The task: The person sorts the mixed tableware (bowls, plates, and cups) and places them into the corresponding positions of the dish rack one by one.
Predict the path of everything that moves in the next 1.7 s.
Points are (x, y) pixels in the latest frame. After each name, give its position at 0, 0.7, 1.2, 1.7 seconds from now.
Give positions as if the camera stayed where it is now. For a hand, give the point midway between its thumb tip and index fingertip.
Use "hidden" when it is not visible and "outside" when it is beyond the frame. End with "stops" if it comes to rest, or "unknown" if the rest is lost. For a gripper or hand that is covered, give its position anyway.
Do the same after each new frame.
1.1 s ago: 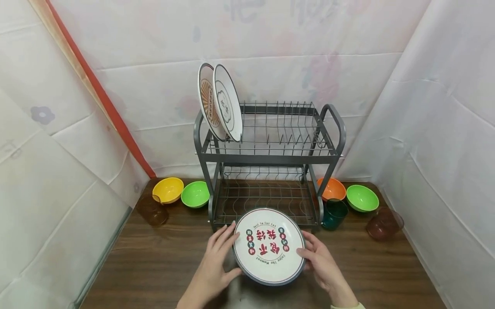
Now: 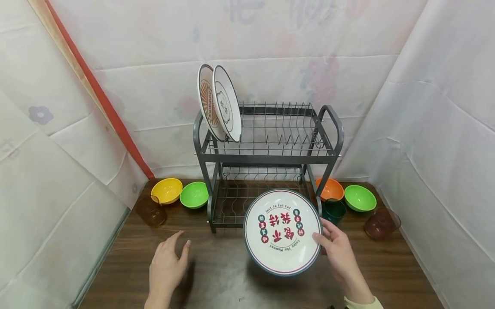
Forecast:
white plate with red Chinese characters: (282, 232) (282, 219) (285, 195) (290, 152)
left hand: (178, 238) (196, 241) (207, 246) (206, 247)
right hand: (310, 224) (308, 197) (310, 171) (325, 131)

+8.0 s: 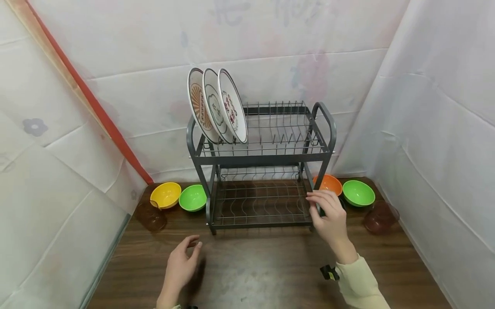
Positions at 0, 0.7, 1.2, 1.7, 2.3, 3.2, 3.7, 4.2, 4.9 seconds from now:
teal translucent cup: (325, 214) (325, 214) (325, 214) (328, 210) (329, 219) (307, 240) (278, 246) (265, 252) (262, 250)
left hand: (193, 241) (215, 243) (227, 248) (233, 254) (220, 251) (212, 245) (246, 258) (255, 257) (252, 256)
right hand: (304, 200) (332, 209) (324, 214) (323, 214) (330, 218) (319, 237) (291, 242) (277, 249) (273, 247)

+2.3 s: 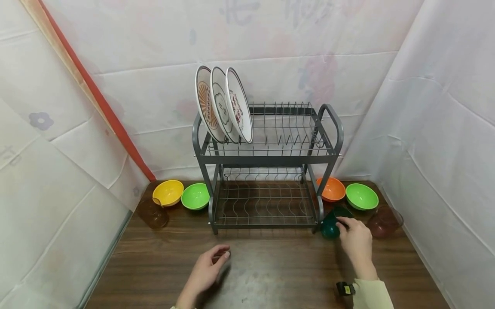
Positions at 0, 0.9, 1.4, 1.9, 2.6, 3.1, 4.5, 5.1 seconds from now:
teal translucent cup: (334, 223) (312, 244) (282, 249) (269, 254) (265, 252) (263, 249) (258, 233) (248, 194)
left hand: (222, 251) (213, 244) (247, 259) (257, 258) (253, 257) (251, 248) (256, 230) (245, 191)
right hand: (333, 221) (322, 240) (294, 244) (279, 251) (275, 249) (274, 246) (265, 250) (277, 250)

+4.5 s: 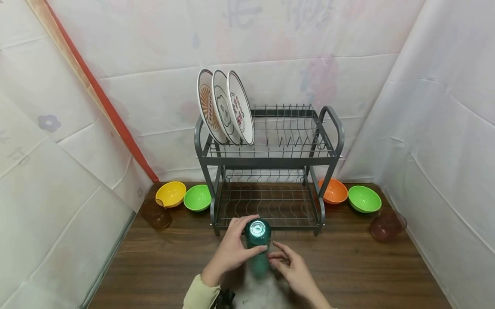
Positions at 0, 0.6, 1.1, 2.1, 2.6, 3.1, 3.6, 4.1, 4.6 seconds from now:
teal translucent cup: (258, 234) (249, 196) (245, 175) (243, 172) (240, 171) stops
left hand: (257, 232) (247, 193) (240, 173) (234, 163) (232, 163) (239, 180) (242, 221) (239, 241) (239, 244)
right hand: (266, 252) (279, 252) (281, 254) (284, 257) (283, 258) (290, 253) (299, 248) (324, 238) (365, 231)

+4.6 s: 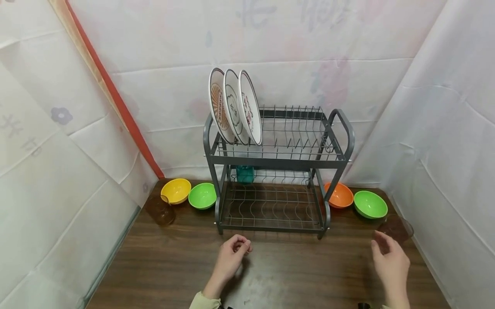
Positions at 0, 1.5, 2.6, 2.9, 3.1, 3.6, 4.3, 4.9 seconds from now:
pink translucent cup: (394, 230) (382, 234) (348, 248) (325, 251) (311, 251) (281, 256) (275, 251) (275, 245)
left hand: (243, 244) (225, 246) (249, 251) (255, 251) (262, 254) (267, 255) (274, 251) (274, 244)
right hand: (370, 238) (382, 240) (356, 246) (334, 247) (321, 246) (293, 251) (278, 254) (278, 254)

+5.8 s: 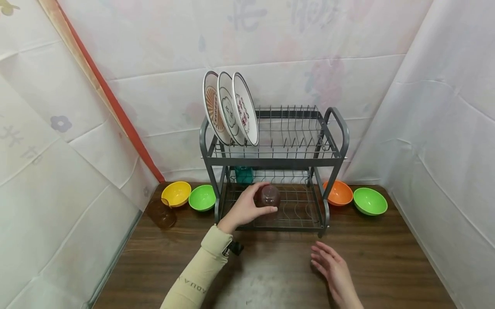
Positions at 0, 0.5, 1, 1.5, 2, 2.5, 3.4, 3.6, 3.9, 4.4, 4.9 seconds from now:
pink translucent cup: (268, 197) (271, 179) (271, 172) stops
left hand: (267, 196) (269, 178) (268, 168) (267, 165) (267, 164) (267, 176) (220, 219) (201, 219) (179, 217) (165, 212) (162, 215)
right hand: (313, 247) (334, 245) (331, 245) (330, 245) (328, 246) (323, 246) (312, 248) (319, 246) (322, 246) stops

